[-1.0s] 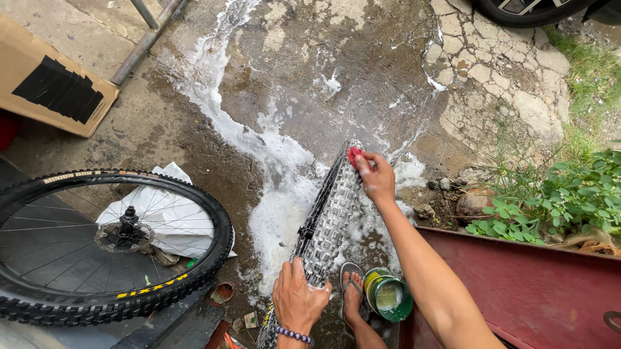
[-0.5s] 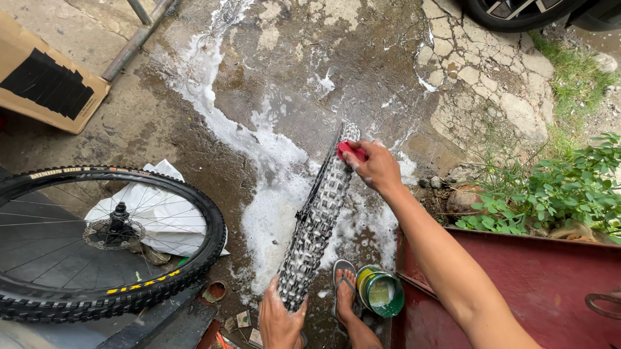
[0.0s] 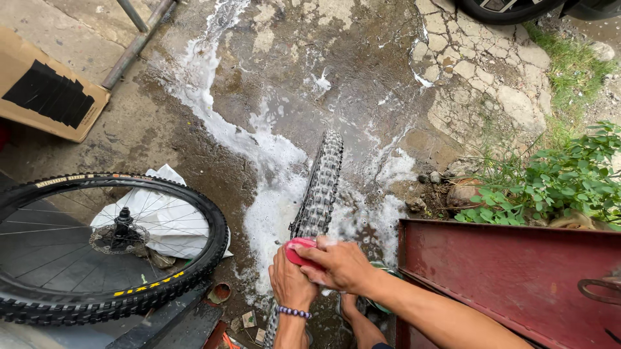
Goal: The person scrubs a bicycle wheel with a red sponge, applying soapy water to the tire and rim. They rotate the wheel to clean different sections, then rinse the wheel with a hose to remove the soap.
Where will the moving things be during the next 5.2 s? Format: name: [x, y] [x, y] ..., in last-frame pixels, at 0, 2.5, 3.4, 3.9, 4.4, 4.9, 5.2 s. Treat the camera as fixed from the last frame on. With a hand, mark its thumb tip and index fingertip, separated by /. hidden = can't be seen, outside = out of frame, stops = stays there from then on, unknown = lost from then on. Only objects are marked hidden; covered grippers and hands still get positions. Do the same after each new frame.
soapy bicycle wheel: [310, 218] [295, 140] [283, 149] [284, 153] [282, 148] stops
red scrub brush: [303, 252] hidden [231, 145] [280, 72] [224, 168] [224, 230] [216, 197]
left hand: [322, 264]/[296, 255] [238, 111]/[203, 80] [207, 128]/[196, 116] [205, 140]/[198, 128] [206, 136]/[198, 118] [206, 139]/[195, 125] [205, 138]/[195, 123]
right hand: [305, 252]/[301, 232] [388, 227]/[398, 221] [233, 157]/[239, 136] [272, 88]/[276, 68] [231, 179]/[226, 170] [233, 220]/[215, 227] [228, 195]/[216, 198]

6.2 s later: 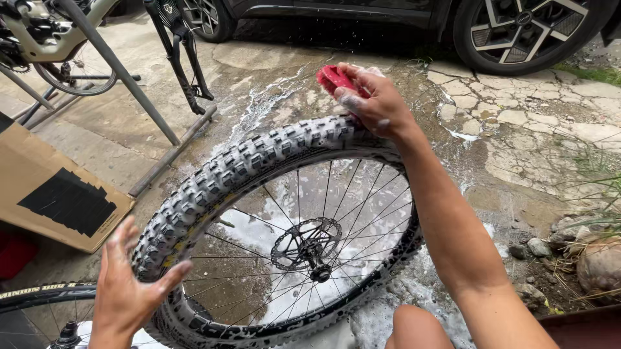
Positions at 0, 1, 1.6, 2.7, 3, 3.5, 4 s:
soapy bicycle wheel: [296, 238] [326, 207] [304, 220] [305, 223] [312, 221] stops
red scrub brush: [337, 81] [259, 192] [325, 108] [258, 147] [376, 108] [315, 128] [247, 171]
left hand: [192, 263]/[127, 217] [255, 194]/[211, 169] [241, 200]/[192, 169] [237, 210]/[189, 185] [251, 206]/[200, 180] [265, 192]/[219, 165] [256, 191]/[220, 164]
right hand: [337, 92]/[338, 67] [267, 218]/[267, 175] [319, 116]/[329, 82] [278, 160]/[281, 130] [366, 119]/[383, 91] [306, 137]/[313, 107] [263, 179]/[262, 148]

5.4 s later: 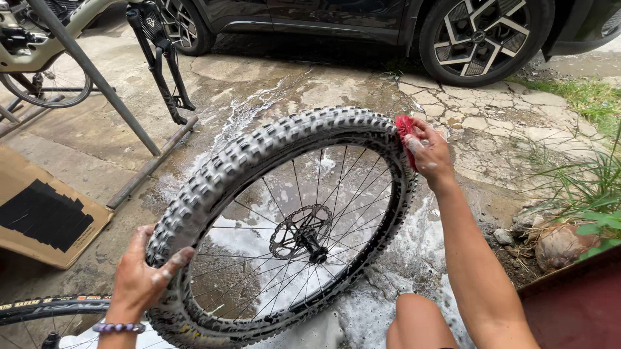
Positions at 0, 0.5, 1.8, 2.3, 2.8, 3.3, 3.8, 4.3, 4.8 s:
soapy bicycle wheel: [293, 228] [281, 252] [300, 216] [302, 208] [294, 211] [287, 227] [286, 229] [288, 224] [275, 213]
red scrub brush: [407, 136] [420, 200] [260, 146] [294, 129] [219, 253] outside [321, 344] [347, 312] [358, 270]
left hand: [196, 249]/[161, 218] [330, 168]/[297, 134] [237, 228]/[200, 218] [214, 210]/[200, 212] [212, 214]/[182, 217] [188, 240]/[158, 248] [186, 246]/[155, 255] [195, 260]/[161, 265] [173, 283]/[157, 290]
right hand: [407, 137]/[410, 119] [415, 205]/[421, 178] [266, 166]/[269, 128] [290, 129]/[320, 107] [217, 292]/[229, 264] outside/[298, 342] outside/[316, 336] [341, 316]/[353, 303] [353, 272]/[364, 261]

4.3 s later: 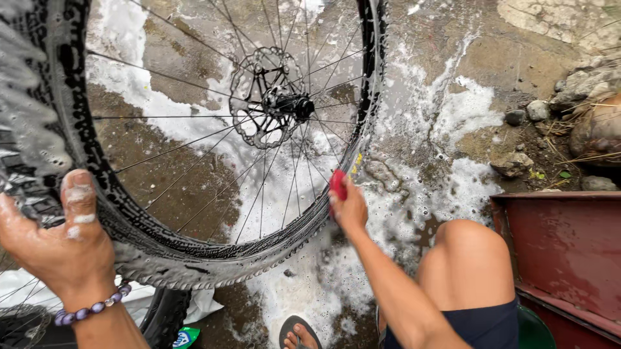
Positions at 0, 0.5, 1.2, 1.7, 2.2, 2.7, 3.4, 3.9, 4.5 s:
soapy bicycle wheel: [247, 97] [228, 76] [239, 89] [229, 98] [230, 108] [241, 105] [205, 156] [233, 140] [223, 138]
red scrub brush: [338, 188] [352, 141] [375, 80] outside [46, 138] [65, 17] outside outside outside
left hand: [89, 179]/[37, 187] [88, 199]/[70, 208] [119, 194]/[62, 190] [97, 186]/[41, 175] [33, 172]/[12, 147] [10, 175]/[49, 133] outside outside outside
right hand: [331, 193]/[345, 178] [346, 143]/[360, 129] [367, 88]/[383, 70] outside [89, 148]/[24, 102] [81, 108]/[50, 33] outside outside outside

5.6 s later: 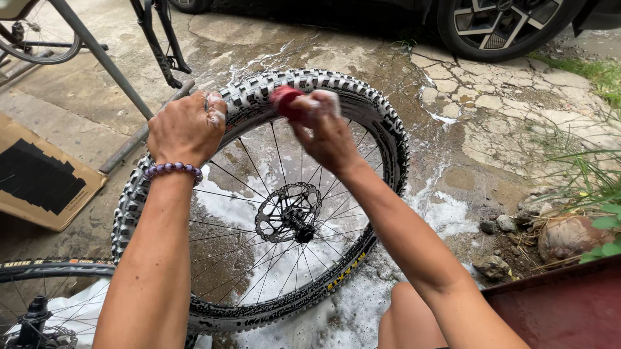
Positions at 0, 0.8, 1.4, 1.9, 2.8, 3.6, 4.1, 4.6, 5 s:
soapy bicycle wheel: [277, 206] [278, 214] [269, 221] [280, 204] [279, 206] [295, 207] [288, 202] [313, 205] [300, 197]
red scrub brush: [289, 102] [273, 113] [343, 113] [400, 129] [323, 95] [346, 83] [444, 168] [488, 281] outside
left hand: [211, 97]/[205, 123] [248, 99]/[219, 124] [229, 107]/[207, 135] [219, 101]/[194, 134] [205, 102]/[207, 129] [257, 99]/[246, 120] [281, 108]/[232, 110] [317, 107]/[276, 102] [301, 97]/[253, 99]
right hand: [293, 124]/[302, 107] [280, 133]/[288, 107] [330, 120]/[350, 95] [395, 126]/[415, 122] [316, 99]/[333, 75] [333, 92]/[339, 62] [434, 170]/[440, 160] outside outside/[531, 336]

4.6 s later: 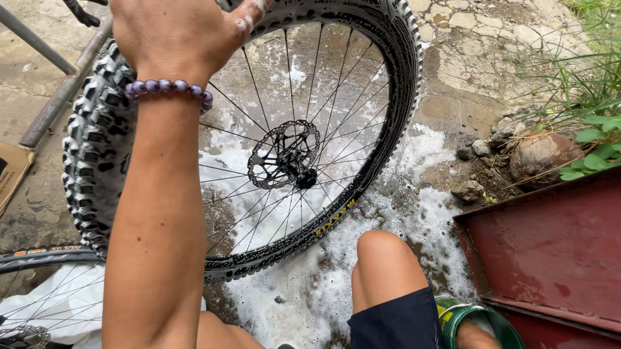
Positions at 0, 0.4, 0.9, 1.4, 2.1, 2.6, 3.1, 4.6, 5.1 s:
soapy bicycle wheel: [272, 145] [254, 138] [253, 142] [254, 143] [251, 147] [251, 146] [251, 145] [253, 197] [234, 201]
red scrub brush: [459, 197] [487, 270] [337, 169] [300, 193] [300, 187] [305, 161] [289, 148] [240, 83] hidden
left hand: [256, 9]/[196, 6] outside/[158, 1] [223, 2]/[157, 21] outside/[180, 20] outside/[163, 14] [233, 2]/[169, 23] outside/[171, 17] [273, 151]/[214, 109] outside
right hand: outside/[512, 342] [486, 259]/[492, 239] [326, 181]/[328, 161] [301, 198]/[308, 183] [305, 201]/[301, 188] [301, 176]/[308, 148] [293, 168]/[285, 149] [261, 91]/[243, 64] [283, 261]/[271, 246]

